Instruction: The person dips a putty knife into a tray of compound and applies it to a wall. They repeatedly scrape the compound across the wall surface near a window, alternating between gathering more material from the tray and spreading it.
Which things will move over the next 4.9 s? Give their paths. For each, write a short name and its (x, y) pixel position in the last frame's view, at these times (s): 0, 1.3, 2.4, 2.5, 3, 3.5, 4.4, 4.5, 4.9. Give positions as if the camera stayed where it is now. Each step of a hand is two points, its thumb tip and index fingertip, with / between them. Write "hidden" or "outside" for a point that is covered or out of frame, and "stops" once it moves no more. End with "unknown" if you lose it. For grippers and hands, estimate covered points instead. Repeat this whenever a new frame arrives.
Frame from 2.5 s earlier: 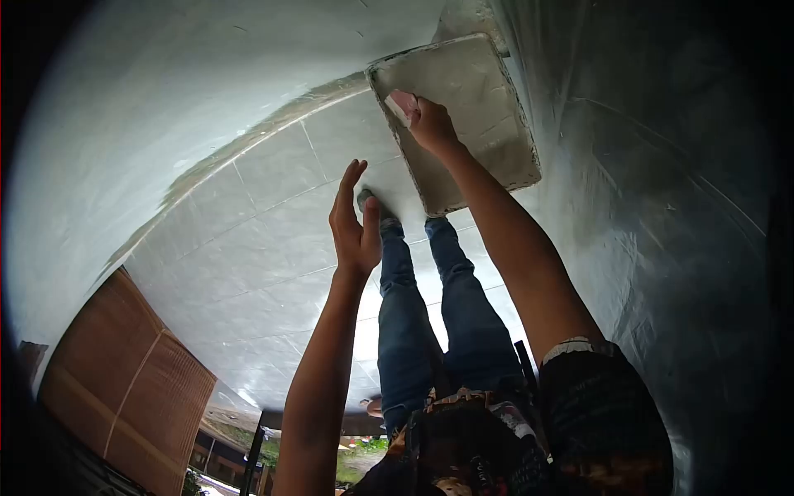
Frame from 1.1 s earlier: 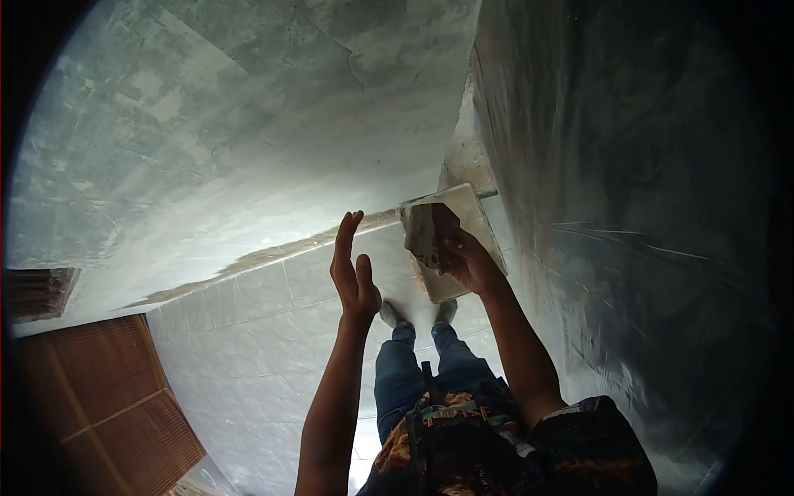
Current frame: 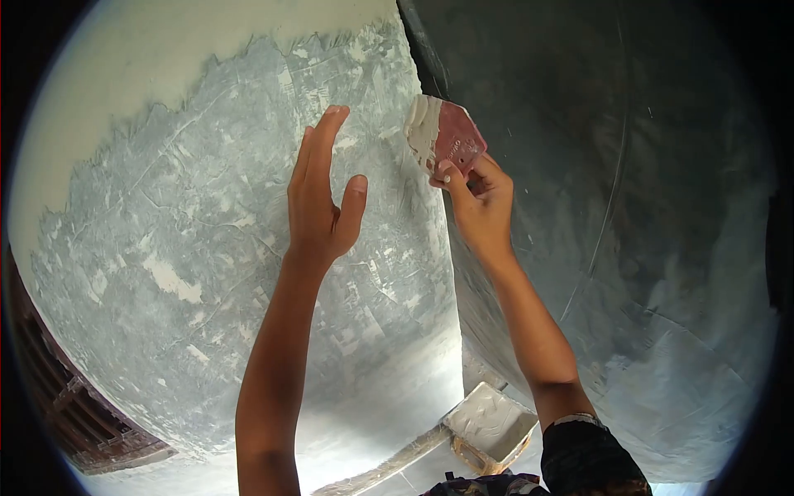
pink plastic putty scraper: (445, 138) outside outside outside (376, 3) (354, 33) (368, 39) (353, 60) outside
left hand: (354, 170)/(336, 108) (323, 109)/(311, 63) unknown
right hand: (444, 163)/(436, 158) (364, 6)/(365, 1) (360, 2)/outside (359, 12)/(356, 10) (379, 31)/(377, 28) (355, 59)/(365, 55) (378, 59)/(377, 50) (367, 83)/(364, 69) (378, 2)/outside

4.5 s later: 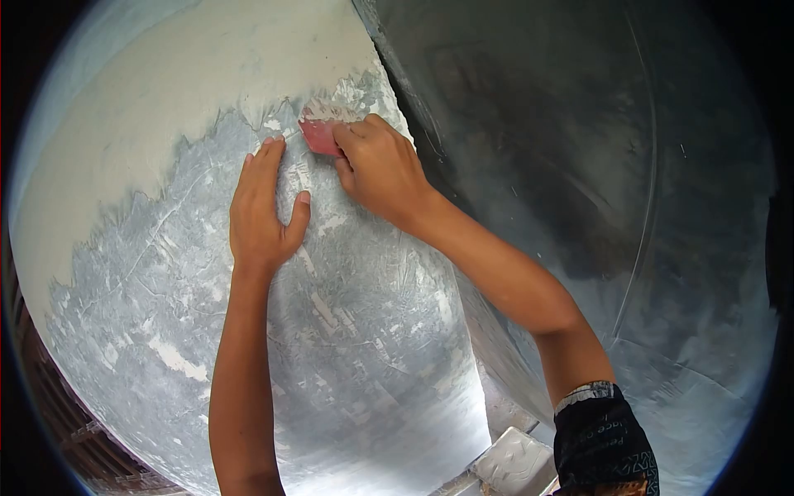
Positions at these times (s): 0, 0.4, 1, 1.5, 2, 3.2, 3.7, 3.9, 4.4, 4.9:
pink plastic putty scraper: (326, 128) (332, 29) (323, 124) (330, 36) (308, 107) (347, 52) (340, 36) (334, 107) (334, 124) (338, 174)
right hand: (346, 153)/(340, 137) (350, 51)/(346, 42) (357, 138)/(346, 131) (345, 52)/(342, 47) (338, 131)/(331, 126) (364, 70)/(361, 59) (358, 53)/(353, 47) (350, 125)/(350, 117) (355, 145)/(347, 130) (361, 199)/(354, 187)

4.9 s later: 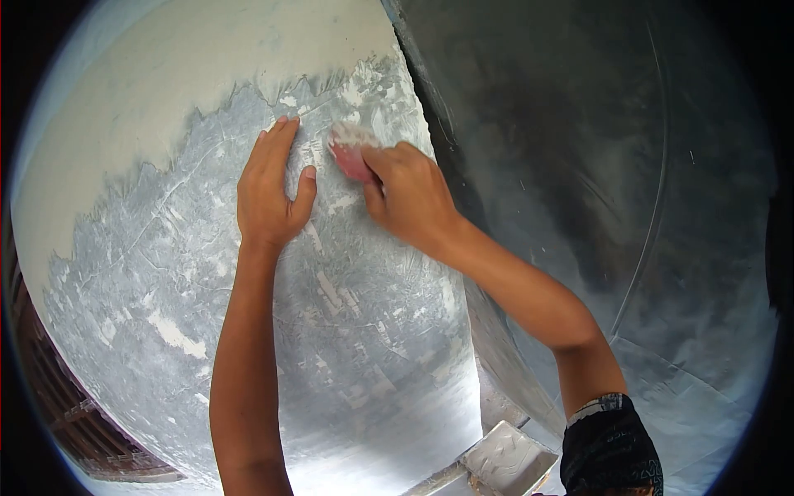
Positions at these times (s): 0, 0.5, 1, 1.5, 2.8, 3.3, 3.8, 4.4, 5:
pink plastic putty scraper: (354, 153) (456, 265) (488, 342) (490, 431) (482, 488) (501, 481) (497, 487) outside (489, 464)
left hand: (309, 167)/(298, 123) (328, 195)/(313, 157) (437, 370)/(414, 343) (465, 441)/(446, 431) (463, 485)/(450, 478) (474, 485)/(461, 479) (476, 487)/(462, 481) (472, 495)/(460, 488) outside/(454, 494)
right hand: (375, 179)/(369, 167) (464, 272)/(451, 284) (495, 345)/(485, 348) (495, 432)/(492, 437) (485, 489)/(492, 492) (505, 479)/(510, 481) (506, 491)/(502, 487) outside (494, 464)/(497, 466)

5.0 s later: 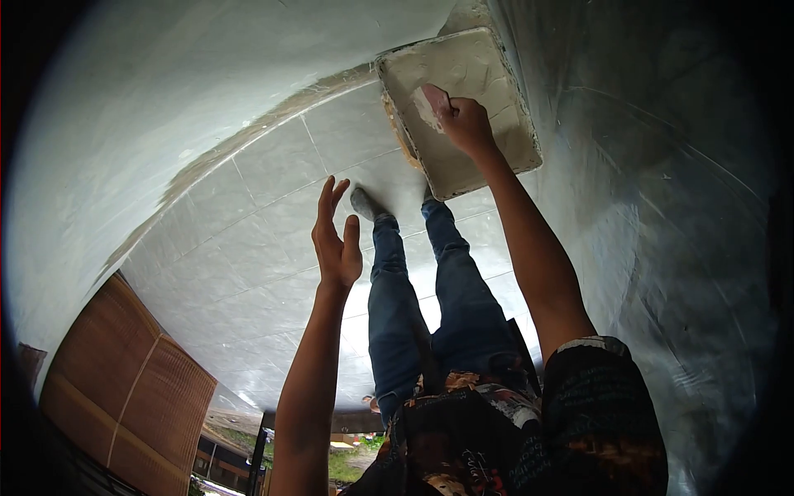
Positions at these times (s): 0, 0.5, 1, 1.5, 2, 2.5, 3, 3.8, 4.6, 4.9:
pink plastic putty scraper: (431, 107) (412, 117) (416, 104) (418, 96) (431, 127) (421, 101) (434, 123) hidden hidden hidden
left hand: (354, 213)/(331, 175) (383, 204)/(355, 164) (393, 195)/(366, 155) (394, 196)/(365, 157) (394, 198)/(367, 160) (396, 203)/(367, 163) (381, 212)/(346, 167) unknown
right hand: (440, 112)/(444, 118) (420, 121)/(420, 122) (425, 108)/(426, 108) (422, 95)/(428, 97) (439, 124)/(439, 123) (425, 98)/(427, 98) (449, 120)/(438, 120) unknown

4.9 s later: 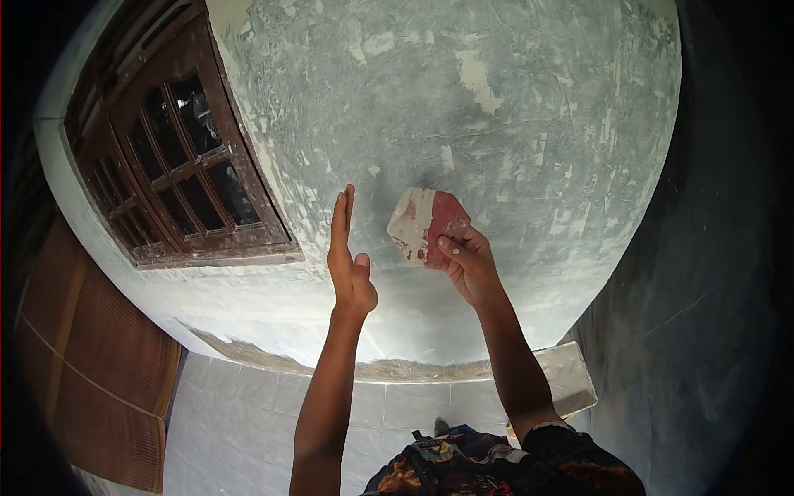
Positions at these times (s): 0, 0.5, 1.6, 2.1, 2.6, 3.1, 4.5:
pink plastic putty scraper: (428, 227) (393, 186) (217, 59) (212, 57) (210, 63) (210, 72) (224, 91)
left hand: (364, 252)/(340, 191) (327, 199)/(312, 147) (209, 100)/(201, 76) (228, 101)/(220, 78) stops
right hand: (443, 240)/(433, 227) (407, 197)/(400, 185) (232, 68)/(219, 58) (230, 66)/(207, 57) (227, 72)/(204, 64) (223, 83)/(209, 73) (244, 107)/(215, 93)

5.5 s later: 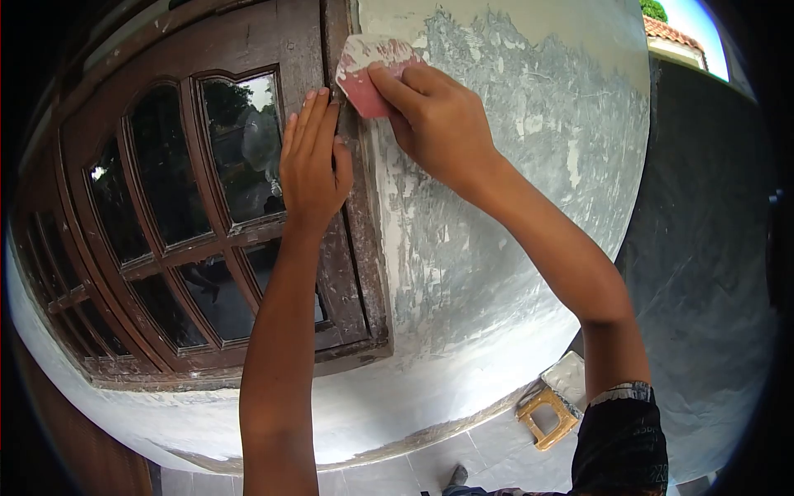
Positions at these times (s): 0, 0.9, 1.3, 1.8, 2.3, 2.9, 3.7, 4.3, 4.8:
pink plastic putty scraper: (375, 74) (392, 121) (399, 147) (400, 141) (394, 142) (390, 68) (388, 146) (395, 70) (410, 57)
right hand: (397, 109)/(383, 74) (411, 153)/(392, 122) (415, 170)/(394, 140) (418, 169)/(396, 141) (415, 163)/(394, 132) (412, 101)/(395, 67) (411, 158)/(382, 128) (420, 101)/(399, 69) (430, 89)/(408, 51)

